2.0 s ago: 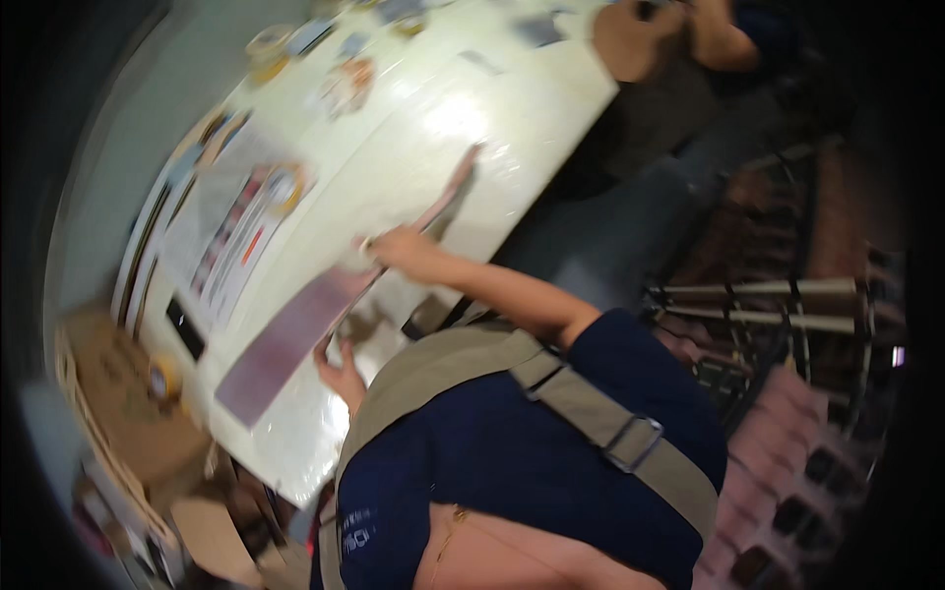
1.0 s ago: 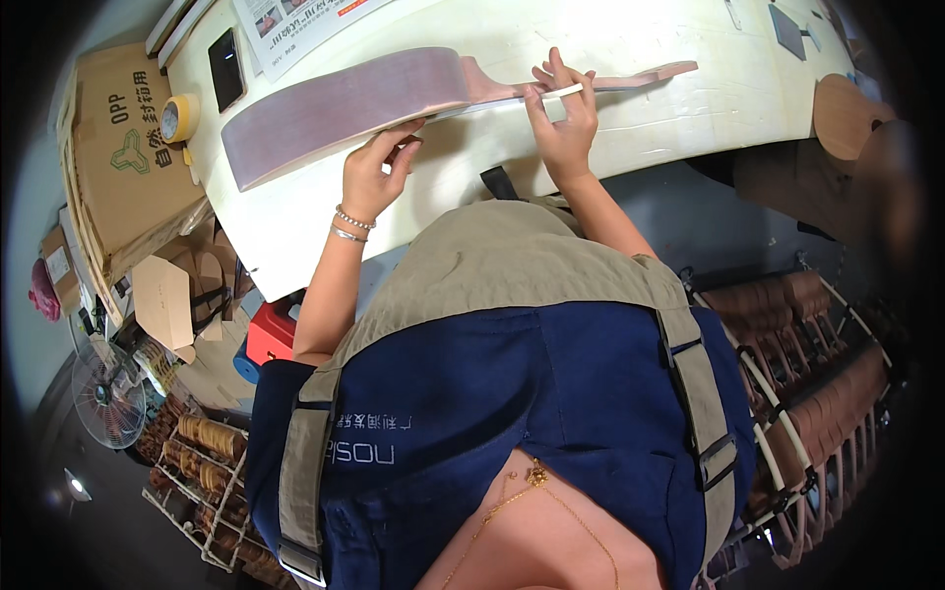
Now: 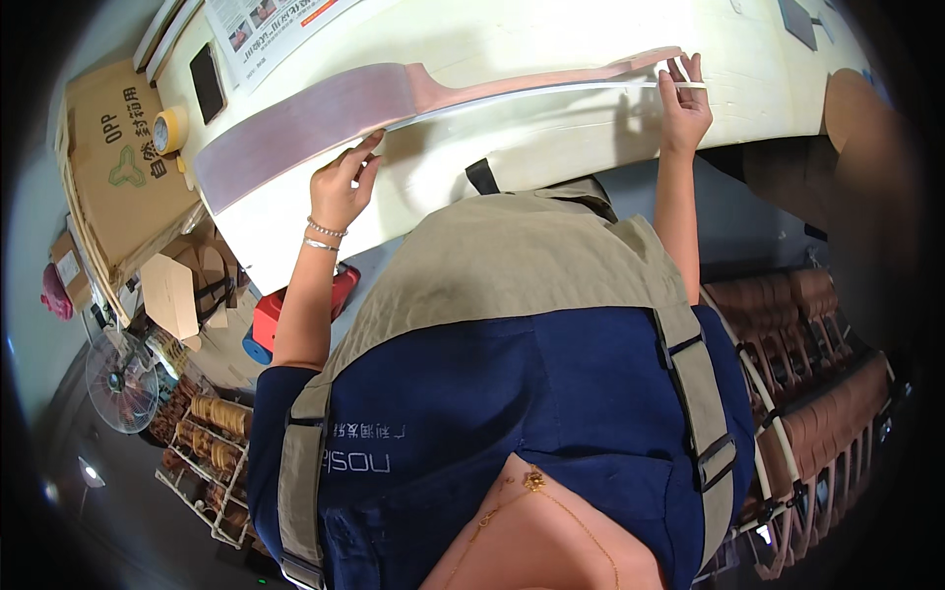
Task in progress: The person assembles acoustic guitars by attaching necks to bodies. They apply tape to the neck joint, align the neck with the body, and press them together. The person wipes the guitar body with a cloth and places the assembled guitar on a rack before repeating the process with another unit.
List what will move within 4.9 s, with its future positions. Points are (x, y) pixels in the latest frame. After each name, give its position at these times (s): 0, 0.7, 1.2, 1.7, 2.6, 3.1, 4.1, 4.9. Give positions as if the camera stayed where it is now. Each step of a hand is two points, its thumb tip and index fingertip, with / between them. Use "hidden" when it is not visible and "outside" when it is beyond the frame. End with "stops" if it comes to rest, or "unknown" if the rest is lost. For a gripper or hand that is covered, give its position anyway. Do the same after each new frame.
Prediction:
small guitar with pale top and purplish sides: (362, 103) (374, 103) (375, 101) (386, 97) (369, 85) (318, 147) (334, 161) (337, 158)
thin white tape roll: (690, 86) (686, 83) (685, 84) (675, 79) (711, 130) (691, 79) stops
left hand: (376, 159)/(377, 140) (419, 154)/(423, 112) (481, 141)/(502, 95) (581, 75)/(588, 61) (537, 75)/(528, 38) (454, 112)/(444, 90) (337, 186)/(315, 141) (340, 175)/(326, 144)
right hand: (661, 73)/(692, 56) (656, 71)/(687, 56) (655, 72)/(687, 54) (646, 63)/(672, 49) (684, 118)/(692, 124) (536, 114)/(533, 60) (562, 91)/(541, 60) (567, 91)/(543, 60)

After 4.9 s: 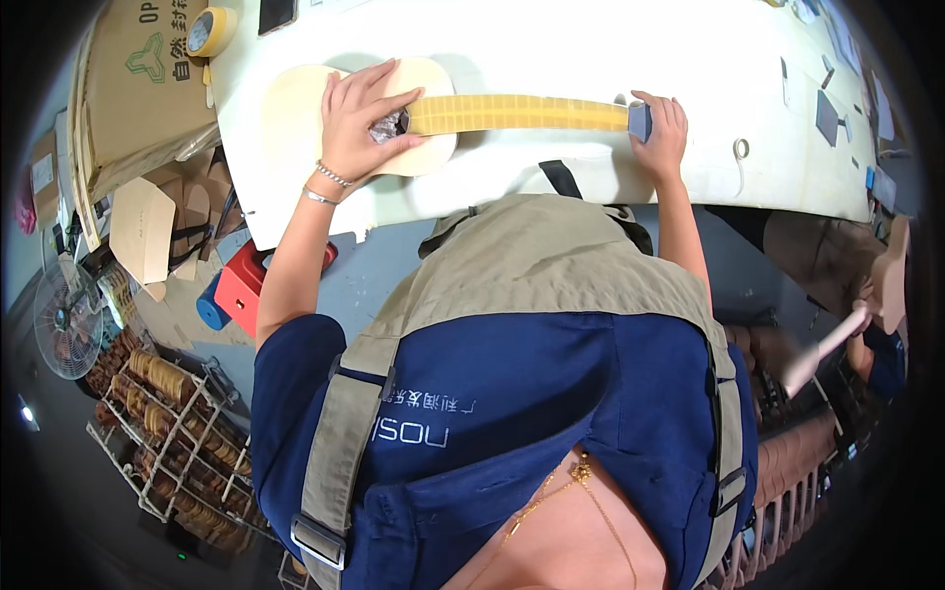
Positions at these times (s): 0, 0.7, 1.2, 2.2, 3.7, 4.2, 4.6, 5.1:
small guitar with pale top and purplish sides: (413, 115) (413, 113) (414, 113) (400, 121) (628, 433) (672, 379) (647, 360) (639, 373)
left hand: (420, 132)/(418, 94) (446, 138)/(444, 96) (444, 135)/(440, 99) (643, 131)/(640, 118) (574, 257)/(565, 244) (591, 215)/(584, 213) (620, 232)/(612, 226) (602, 236)/(594, 230)
right hand: (641, 127)/(635, 94) (637, 126)/(634, 93) (637, 127)/(633, 94) (624, 121)/(632, 93) (635, 445)/(643, 429) (675, 388)/(694, 402) (654, 380)/(652, 387) (631, 404)/(627, 412)

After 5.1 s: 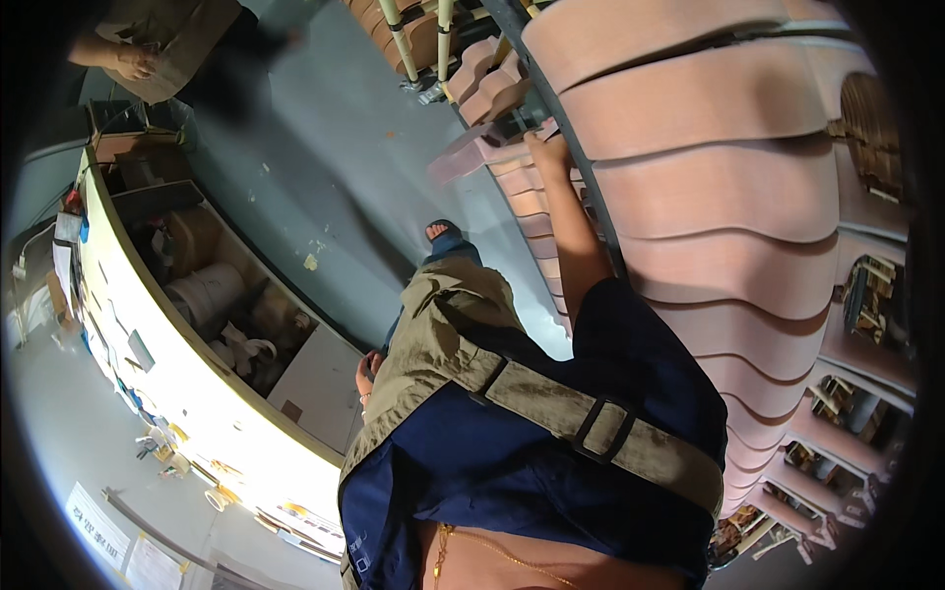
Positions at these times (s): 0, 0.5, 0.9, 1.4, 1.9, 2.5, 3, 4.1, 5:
small guitar with pale top and purplish sides: (475, 150) (508, 125) (504, 118) (492, 127) hidden hidden hidden hidden hidden
small pinkish-brown guitar with slotted headstock: hidden hidden hidden (479, 87) (345, 264) (315, 513) (370, 524) (377, 532) (377, 532)
yellow tape roll: hidden hidden hidden hidden hidden hidden (292, 512) (262, 487) (292, 508)
newspaper sheet: (301, 555) (301, 555) (301, 555) (301, 555) (301, 555) (301, 555) (301, 555) (298, 558) (339, 575)
left hand: (373, 354)/(376, 355) (385, 380)/(384, 378) (393, 390)/(389, 385) (390, 371)/(381, 366) (337, 323)/(338, 319) (353, 510)/(342, 493) (417, 539)/(422, 547) (320, 508)/(321, 507) (349, 535)/(345, 537)
right hand: (526, 133)/(545, 122) (530, 91)/(544, 86) (519, 78)/(530, 76) (509, 51)/(517, 51) (370, 220)/(384, 166) (275, 431)/(264, 435) (291, 449)/(311, 457) (273, 488)/(269, 484) (334, 526)/(343, 532)

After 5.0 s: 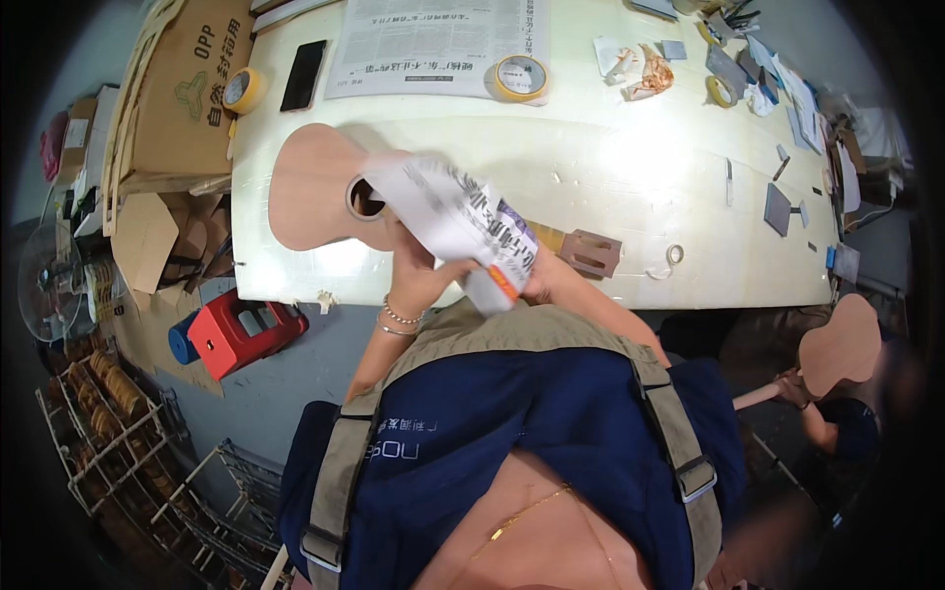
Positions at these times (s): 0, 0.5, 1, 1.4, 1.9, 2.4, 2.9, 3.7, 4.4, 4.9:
small pinkish-brown guitar with slotted headstock: (369, 199) (393, 200) (389, 203) (390, 205) (392, 203) (395, 196) (404, 197) (432, 148) (545, 158) (581, 165)
thin white tape roll: (675, 254) (675, 254) (675, 254) (675, 254) (675, 254) (675, 254) (675, 254) (671, 283) (665, 284) (624, 255)
newspaper sheet: (455, 224) (351, 202) (367, 207) (378, 206) (370, 194) (365, 194) (347, 202) hidden hidden hidden
left hand: (476, 265)/(455, 212) (357, 199)/(326, 161) (373, 196)/(385, 143) (373, 175)/(391, 135) (376, 221)/(374, 213) (362, 222)/(363, 206) (367, 219)/(360, 205) (444, 156)/(460, 114) (446, 160)/(456, 171) (499, 203)/(501, 222)
right hand: (490, 217)/(468, 221) (489, 197)/(491, 193) (486, 199)/(493, 204) unknown

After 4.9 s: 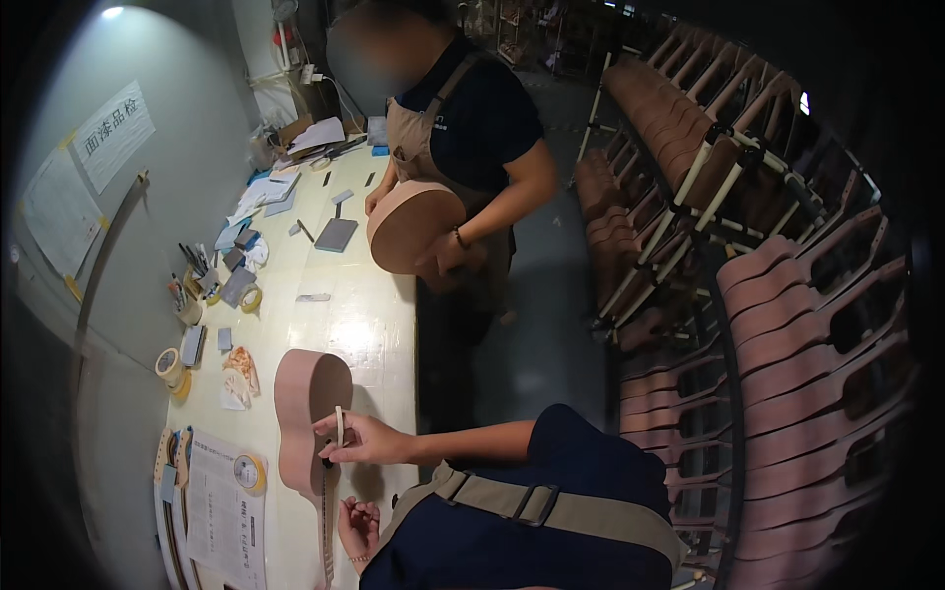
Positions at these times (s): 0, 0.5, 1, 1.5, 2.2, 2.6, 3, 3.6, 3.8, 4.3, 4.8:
small pinkish-brown guitar with slotted headstock: (310, 435) (307, 430) (310, 456) (310, 456) (316, 468) (313, 469) (315, 460) (316, 455) (315, 454) (319, 449) (302, 412)
thin white tape roll: (340, 426) (318, 424) (312, 440) (357, 329) (355, 327) (357, 330) (357, 334) (354, 341) (355, 344) (363, 349) (356, 364)
left hand: (336, 502)/(353, 501) (306, 502)/(316, 502) (315, 494)/(316, 491) (350, 585)/(354, 585) (341, 579)/(347, 577) (343, 582)/(335, 580) (358, 581)/(337, 570) (351, 519)/(340, 495) (351, 516)/(343, 494) (346, 502)/(341, 488) (324, 431)/(279, 412)
right hand: (333, 453)/(317, 426) (312, 466)/(299, 427) (311, 482)/(295, 444) (352, 343)/(347, 309) (352, 343)/(346, 309) (353, 345)/(347, 313) (354, 351)/(347, 318) (351, 357)/(345, 322) (351, 359)/(345, 323) (357, 364)/(352, 338) (345, 387)/(350, 341)

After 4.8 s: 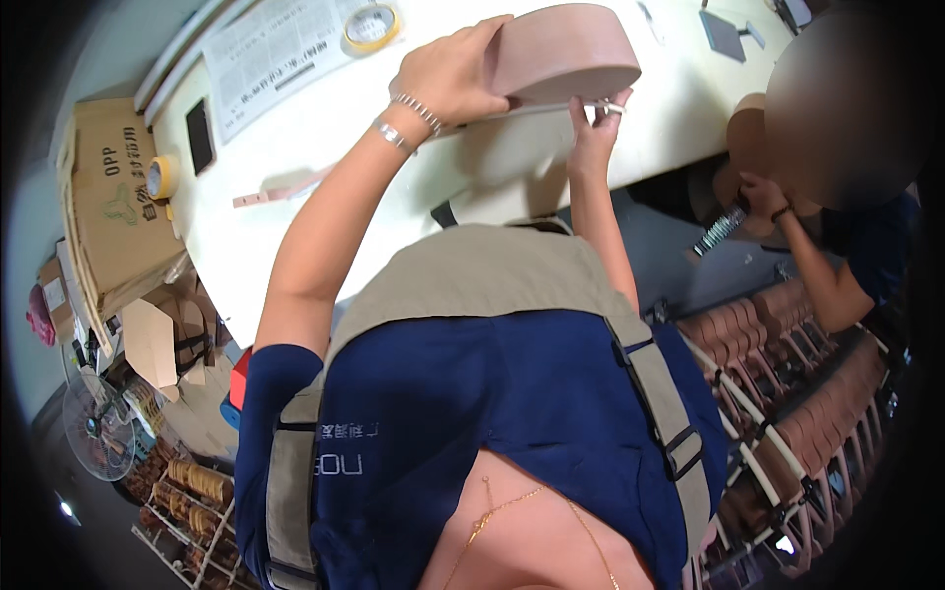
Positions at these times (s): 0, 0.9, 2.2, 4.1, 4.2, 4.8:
small pinkish-brown guitar with slotted headstock: (524, 66) (162, 107) (181, 117) (318, 175) (331, 170) (340, 152)
thin white tape roll: (607, 106) (607, 35) (787, 52) (421, 138) (428, 137) (466, 121)
left hand: (509, 106)/(497, 30) (232, 189)/(195, 200) (260, 203)/(265, 193) (355, 221)/(327, 204) (366, 216)/(340, 199) (374, 205)/(359, 182)
right hand: (569, 99)/(628, 87) (464, 103)/outside unknown

